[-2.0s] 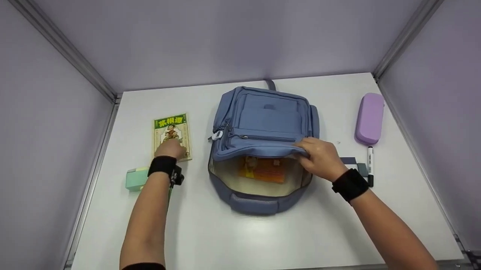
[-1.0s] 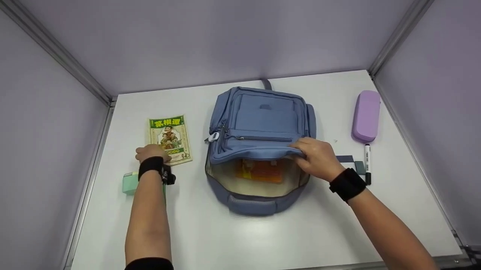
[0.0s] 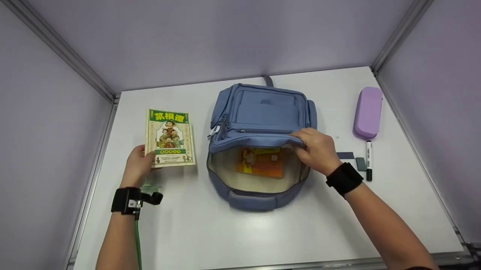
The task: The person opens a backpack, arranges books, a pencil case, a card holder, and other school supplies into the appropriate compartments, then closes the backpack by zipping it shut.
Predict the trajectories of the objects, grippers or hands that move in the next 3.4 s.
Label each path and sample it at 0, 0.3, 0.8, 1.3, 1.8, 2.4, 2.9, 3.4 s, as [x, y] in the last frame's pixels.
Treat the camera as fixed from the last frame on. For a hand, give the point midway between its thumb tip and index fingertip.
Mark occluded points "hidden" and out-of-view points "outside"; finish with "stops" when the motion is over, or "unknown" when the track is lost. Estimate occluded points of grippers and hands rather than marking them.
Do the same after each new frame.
green and cream illustrated book: [170, 138] [172, 159] [200, 189] [243, 177] [256, 163] [260, 157] stops
left hand: [153, 148] [153, 166] [179, 189] [222, 177] [239, 159] [242, 148] [240, 156] [253, 159]

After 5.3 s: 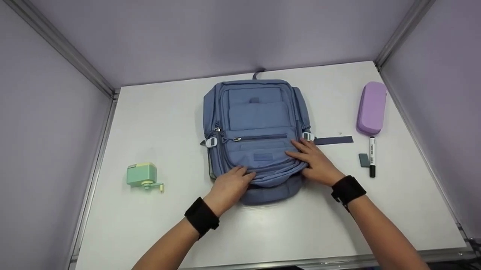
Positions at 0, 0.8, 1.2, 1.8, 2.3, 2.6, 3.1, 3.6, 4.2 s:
left hand: [252, 176] [252, 176] [245, 168] [206, 141] [207, 144] [207, 143] [207, 142] [206, 143] [206, 153]
right hand: [296, 158] [265, 179] [264, 179] [264, 180] [244, 161] [229, 147] [215, 140] stops

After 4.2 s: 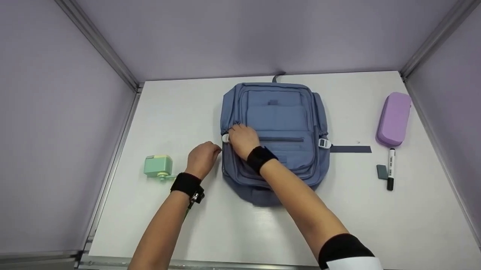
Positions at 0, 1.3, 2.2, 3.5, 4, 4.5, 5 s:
left hand: [221, 150] [223, 159] [227, 176] [236, 183] [246, 187] [266, 190] [271, 188]
right hand: [232, 136] [242, 171] [242, 165] [281, 185] [281, 176] [281, 177] [280, 182]

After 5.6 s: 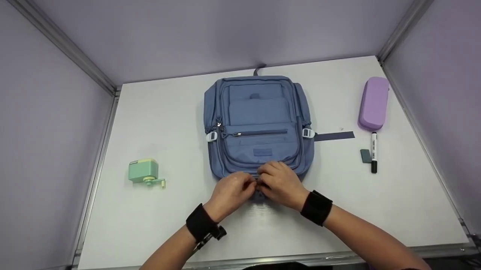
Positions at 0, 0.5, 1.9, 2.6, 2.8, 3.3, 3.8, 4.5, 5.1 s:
left hand: [255, 182] [251, 176] [249, 174] [268, 175] [279, 175] [277, 175] [276, 175] [301, 168] [302, 162]
right hand: [259, 182] [261, 181] [285, 178] [289, 179] [289, 180] [296, 177] [314, 167] stops

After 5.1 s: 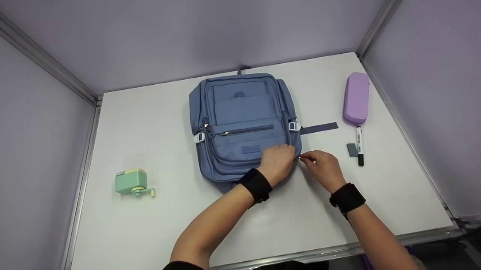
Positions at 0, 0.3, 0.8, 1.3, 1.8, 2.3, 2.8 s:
right hand: [301, 156] [306, 149] [304, 132] [299, 121] [298, 120] [299, 120] [285, 122]

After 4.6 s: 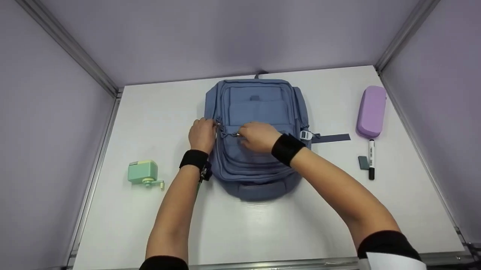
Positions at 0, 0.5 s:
right hand: [241, 138] [222, 132]

